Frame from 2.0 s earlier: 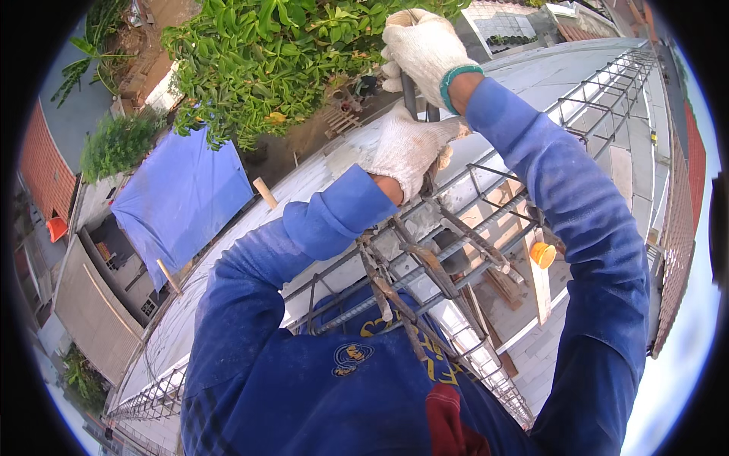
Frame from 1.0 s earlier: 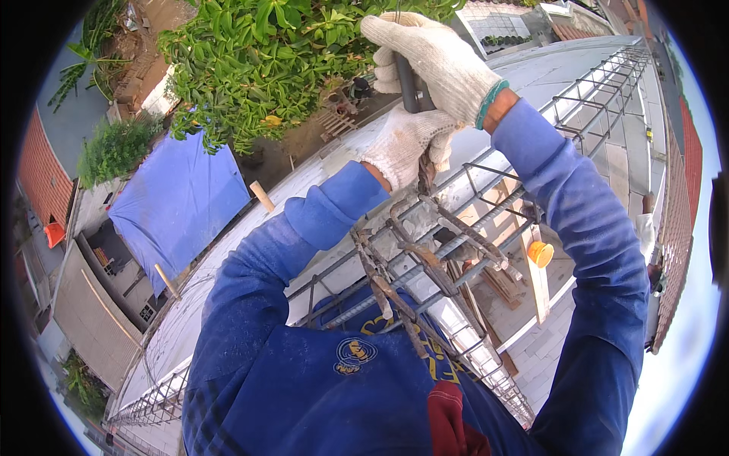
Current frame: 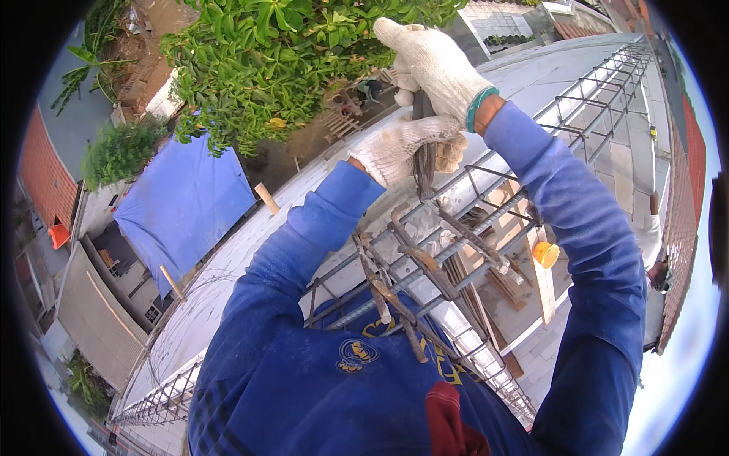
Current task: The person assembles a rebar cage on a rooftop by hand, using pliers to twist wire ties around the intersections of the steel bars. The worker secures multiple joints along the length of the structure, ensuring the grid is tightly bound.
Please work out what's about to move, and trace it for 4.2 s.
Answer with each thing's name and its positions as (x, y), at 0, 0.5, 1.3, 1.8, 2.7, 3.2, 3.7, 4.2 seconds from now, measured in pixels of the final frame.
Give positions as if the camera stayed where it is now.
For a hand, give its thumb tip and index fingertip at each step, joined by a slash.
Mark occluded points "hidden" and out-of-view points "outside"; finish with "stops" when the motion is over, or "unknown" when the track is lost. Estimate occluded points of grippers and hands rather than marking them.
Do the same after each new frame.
pliers with dark gray handles: (424, 123) (419, 116) (428, 75) (463, 110) (534, 127) (630, 215) (577, 182) (549, 143)
thin black tie wire: hidden hidden hidden outside (525, 17) (415, 86) (420, 159) (415, 149)
left hand: (445, 123)/(450, 123) (443, 125)/(459, 121) (448, 95)/(457, 98) (427, 67)/(462, 73) (547, 73)/(538, 67) (414, 51)/(426, 59) (418, 137)/(429, 135) (387, 105)/(408, 107)
right hand: (375, 33)/(382, 57) (382, 50)/(377, 75) (408, 63)/(442, 25) (491, 42)/(471, 30) (579, 131)/(538, 129) (617, 240)/(612, 190) (586, 212)/(580, 182) (562, 168)/(570, 145)

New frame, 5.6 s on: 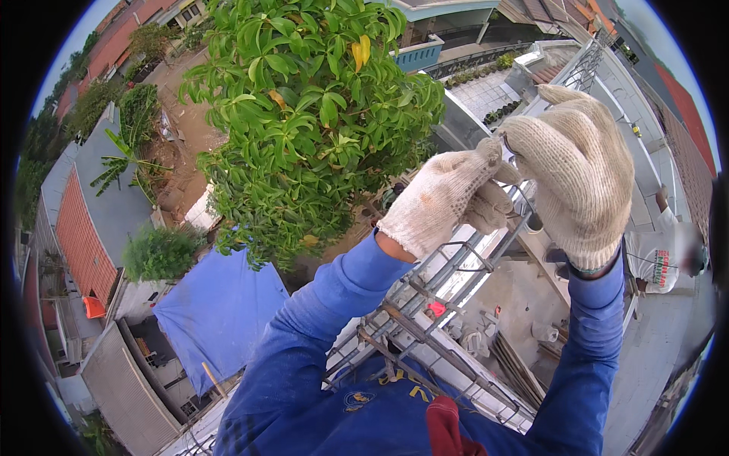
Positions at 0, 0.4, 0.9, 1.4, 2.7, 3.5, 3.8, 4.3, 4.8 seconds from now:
thin black tie wire: (502, 141) (492, 194) (476, 250) (461, 292) (425, 289) (425, 290) (418, 289) (403, 270) (415, 277)
left hand: (474, 160)/(495, 169) (477, 214)/(479, 192) (446, 236)/(447, 224) (411, 274)/(420, 269) (411, 295)/(409, 286) (411, 295)/(417, 287) (414, 296)/(421, 289) (424, 284)/(431, 274) (421, 287)/(429, 284)
right hand: (518, 178)/(505, 150) (506, 213)/(507, 190) (510, 245)/(509, 234) (501, 293)/(498, 282) (454, 293)/(451, 287) (458, 293)/(449, 288) (461, 295)/(450, 287) (439, 271)/(403, 267) (418, 268)/(407, 256)

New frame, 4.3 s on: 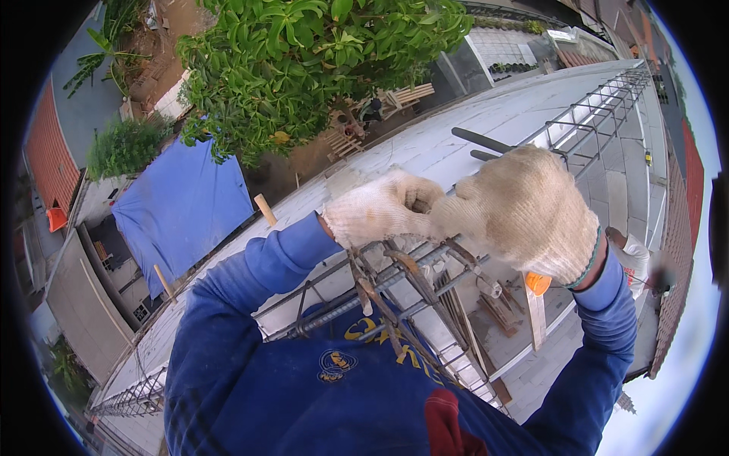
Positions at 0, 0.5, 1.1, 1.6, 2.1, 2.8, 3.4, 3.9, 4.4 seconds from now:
pliers with dark gray handles: (487, 146) (487, 146) (503, 155) (512, 160) (592, 195) (526, 181) (499, 169) (496, 168) (502, 113)
thin black tie wire: (424, 207) (439, 222) (442, 187) (434, 197) (429, 190) (454, 141) (450, 123) (432, 120) (450, 119)
left hand: (444, 232)/(450, 219) (442, 236)/(448, 233) (437, 235)/(448, 232) (428, 223)/(435, 227) (432, 195)/(450, 202) (444, 188)/(466, 177) (446, 179)/(475, 164) (445, 161)/(459, 129) (462, 180)/(473, 172)
right hand: (473, 225)/(432, 207) (451, 214)/(441, 195) (520, 229)/(524, 204) (541, 195)/(554, 167) (645, 210)/(642, 178) (557, 180)/(544, 152) (522, 146)/(499, 139) (518, 146)/(507, 129) (482, 134)/(469, 111)

